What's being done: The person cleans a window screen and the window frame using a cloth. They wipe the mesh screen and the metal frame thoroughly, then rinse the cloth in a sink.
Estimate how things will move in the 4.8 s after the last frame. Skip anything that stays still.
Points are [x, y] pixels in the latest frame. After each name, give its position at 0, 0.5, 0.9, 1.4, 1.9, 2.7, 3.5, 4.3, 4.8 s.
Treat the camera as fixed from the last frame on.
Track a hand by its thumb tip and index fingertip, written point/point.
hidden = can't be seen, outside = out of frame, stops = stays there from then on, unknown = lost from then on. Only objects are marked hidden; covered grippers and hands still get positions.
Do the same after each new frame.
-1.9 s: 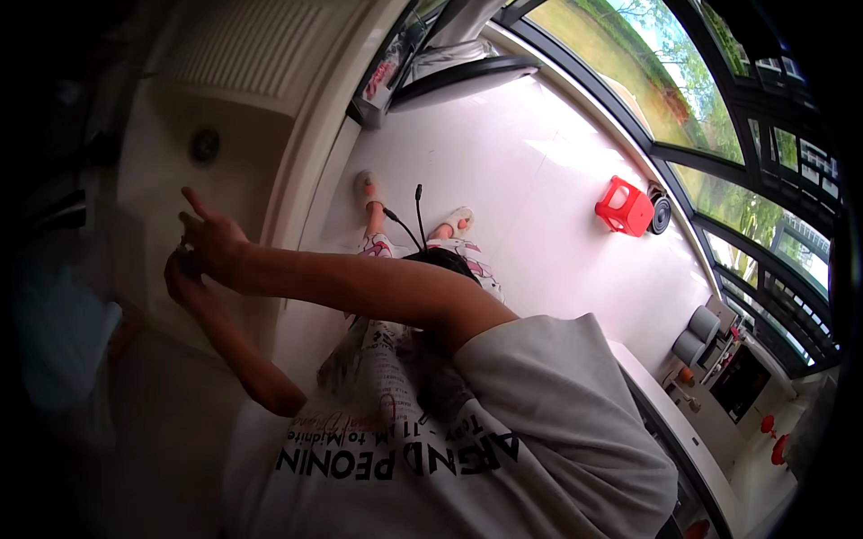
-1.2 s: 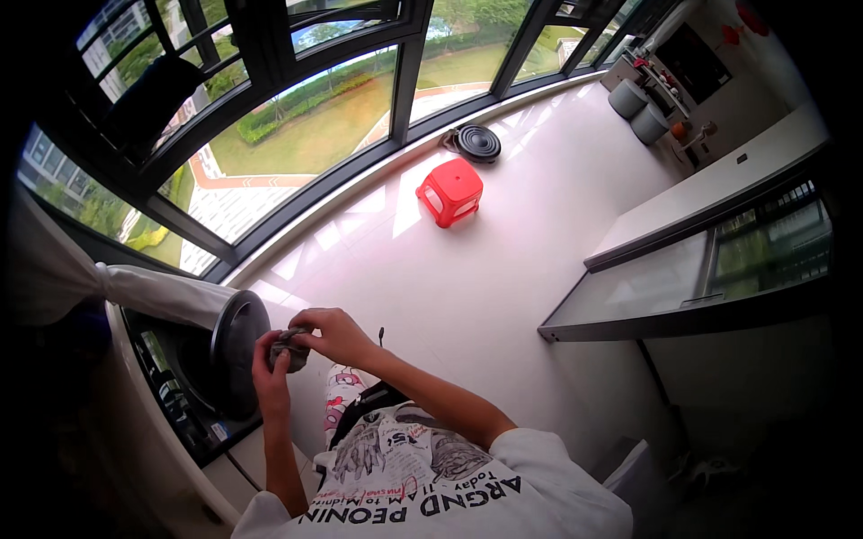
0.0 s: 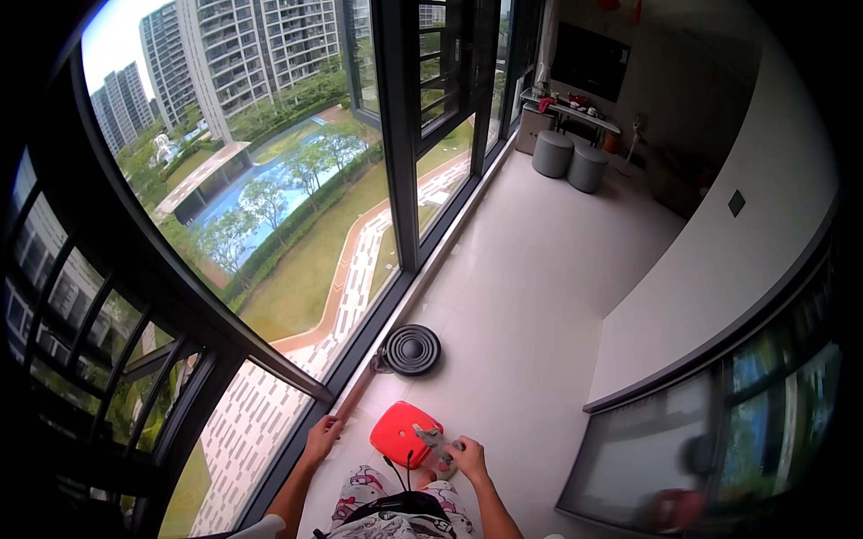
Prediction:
dark gray cleaning cloth: [436, 442] [522, 464] [526, 465] [494, 415] [513, 324] [580, 317] [553, 213] [545, 178] [557, 202]
light gray rag: [380, 360] [380, 360] [380, 360] [371, 374] [369, 374] [426, 345] [503, 391] [429, 356] [429, 356]
red plastic stool: [405, 434] [405, 434] [405, 434] [485, 381] [480, 310] [492, 261] stops
left hand: [340, 424]/[339, 422] [353, 394]/[354, 398] [386, 360]/[386, 363] [365, 373]/[363, 372] [366, 373]/[367, 372] [439, 333]/[433, 334] [505, 352]/[503, 360] [475, 305]/[476, 310] [493, 318]/[492, 324]
right hand: [445, 446]/[456, 451] [529, 463]/[534, 466] [529, 460]/[536, 461] [494, 408]/[494, 410] [514, 320]/[517, 321] [580, 312]/[589, 316] [550, 209]/[556, 207] [546, 169]/[545, 174] [558, 196]/[557, 199]

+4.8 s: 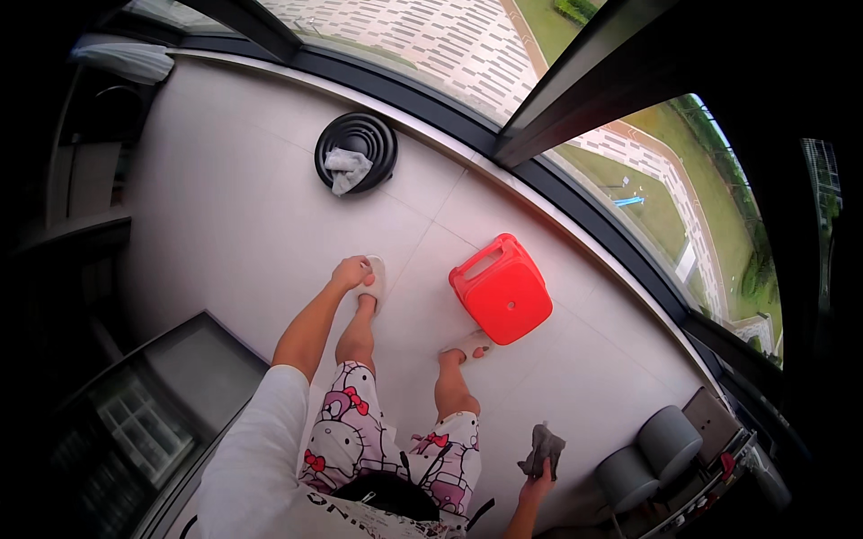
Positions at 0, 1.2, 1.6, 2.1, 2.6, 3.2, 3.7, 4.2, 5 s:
dark gray cleaning cloth: [543, 451] hidden [502, 530] hidden hidden hidden hidden hidden hidden
light gray rag: [347, 168] [411, 208] [402, 256] [485, 354] [767, 506] hidden [817, 391] hidden hidden
left hand: [368, 269]/[366, 265] [394, 217]/[398, 203] [367, 262]/[372, 248] [446, 348]/[443, 327] unknown
right hand: [549, 459]/[551, 452] outside outside unknown

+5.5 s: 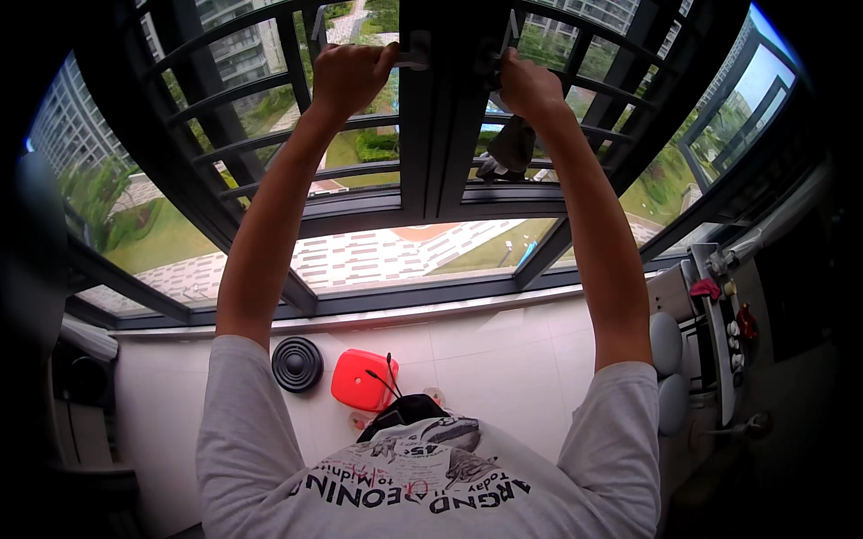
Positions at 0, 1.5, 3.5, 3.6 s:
dark gray cleaning cloth: [510, 146] [394, 299] [50, 234] [31, 212]
black-framed mesh window screen: [560, 101] [525, 64] stops
black-framed mesh window screen: [290, 101] [93, 279] hidden hidden
left hand: [396, 55]/[375, 73] [95, 487]/[72, 433] unknown
right hand: [508, 85]/[512, 59] [411, 231]/[391, 263] [82, 179]/[66, 182] [59, 161]/[48, 163]

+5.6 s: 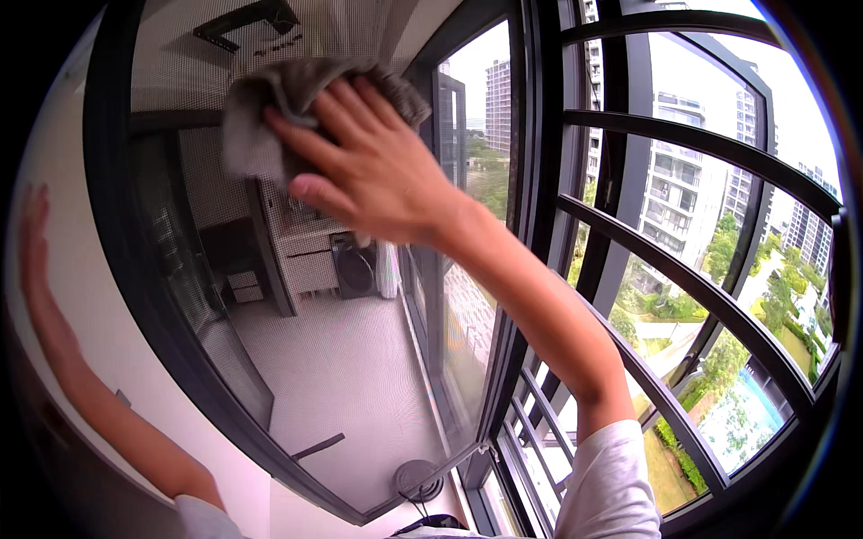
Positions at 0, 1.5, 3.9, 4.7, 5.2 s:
dark gray cleaning cloth: [310, 119] [410, 388] [459, 417] [464, 483] [477, 441]
black-framed mesh window screen: [310, 229] [387, 451] hidden [391, 446] [386, 445]
left hand: [47, 262]/[57, 204] outside/[235, 468] unknown
right hand: [293, 179]/[283, 109] [412, 418]/[399, 327] [449, 440]/[463, 410] [441, 483]/[450, 473] [458, 449]/[468, 436]

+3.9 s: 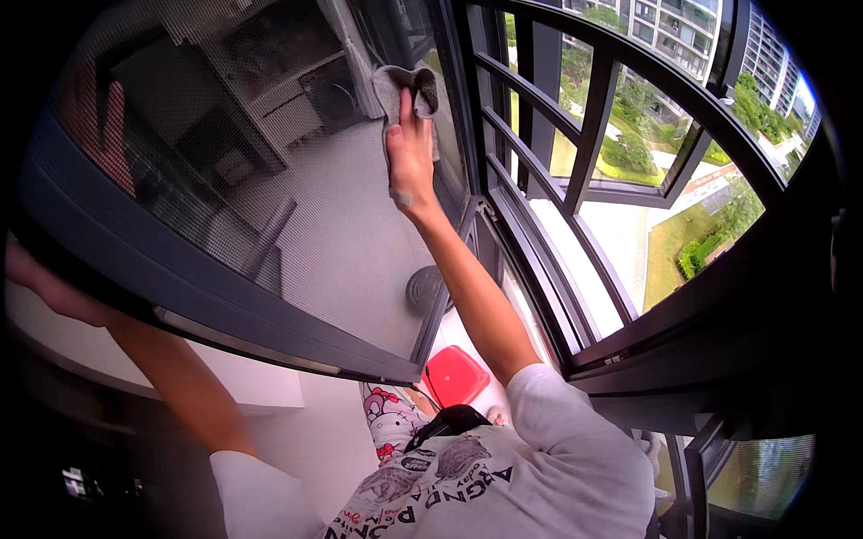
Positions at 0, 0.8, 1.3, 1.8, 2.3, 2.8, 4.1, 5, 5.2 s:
dark gray cleaning cloth: [407, 105] [464, 248] [474, 188] [479, 204] [446, 271] [423, 332] [448, 129] [470, 192] [468, 221]
black-framed mesh window screen: hidden [309, 178] [314, 173] [322, 187] [349, 216] [353, 220] [338, 175] stops
right hand: [398, 137]/[415, 100] [434, 249]/[445, 236] [449, 198]/[463, 185] [459, 204]/[470, 198] [424, 280]/[440, 262] [402, 350]/[419, 320] [436, 143]/[450, 134] [453, 172]/[460, 159] [442, 204]/[450, 197]

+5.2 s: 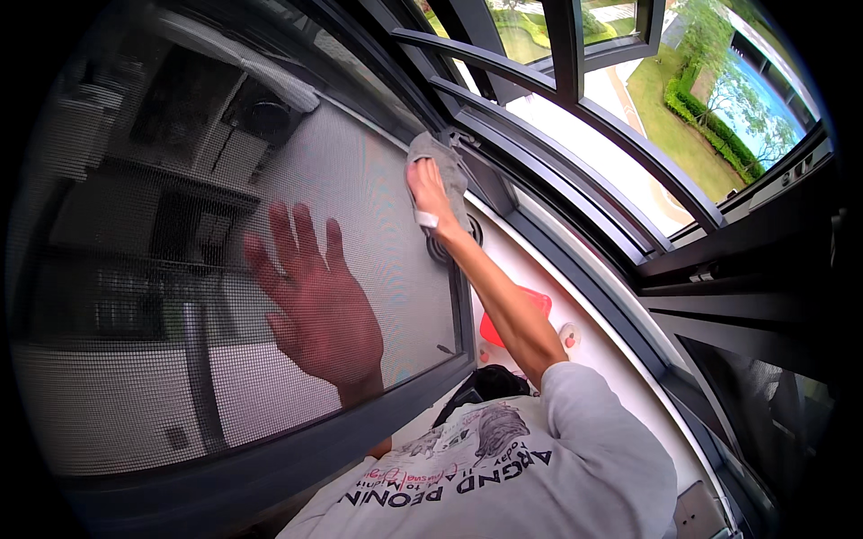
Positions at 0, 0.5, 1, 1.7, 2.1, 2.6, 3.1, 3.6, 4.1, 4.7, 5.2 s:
dark gray cleaning cloth: [438, 175] [443, 214] [469, 229] [438, 285] [443, 161] [389, 97] [356, 110] [322, 106] [307, 89] [155, 131] [132, 99]
black-framed mesh window screen: [236, 249] [241, 259] [234, 231] [252, 234] [248, 227] [254, 234] [251, 249] [246, 251] [185, 237] [101, 193] [89, 187]
left hand: [259, 318]/[243, 237] [292, 312]/[260, 224] [327, 283]/[286, 206] [328, 279]/[289, 209] [341, 274]/[301, 195] [320, 292]/[299, 205] [302, 293]/[294, 205] [300, 297]/[282, 221] [259, 385]/[240, 314] [119, 278]/[71, 249] [129, 184]/[97, 153]
right hand: [399, 174]/[404, 161] [419, 207]/[422, 188] [428, 215]/[424, 182] [404, 280]/[402, 260] [405, 164]/[405, 135] [363, 112]/[364, 81] [344, 134]/[340, 89] [291, 123]/[296, 82] [258, 127]/[271, 92] [140, 187]/[112, 171] [121, 142]/[91, 122]

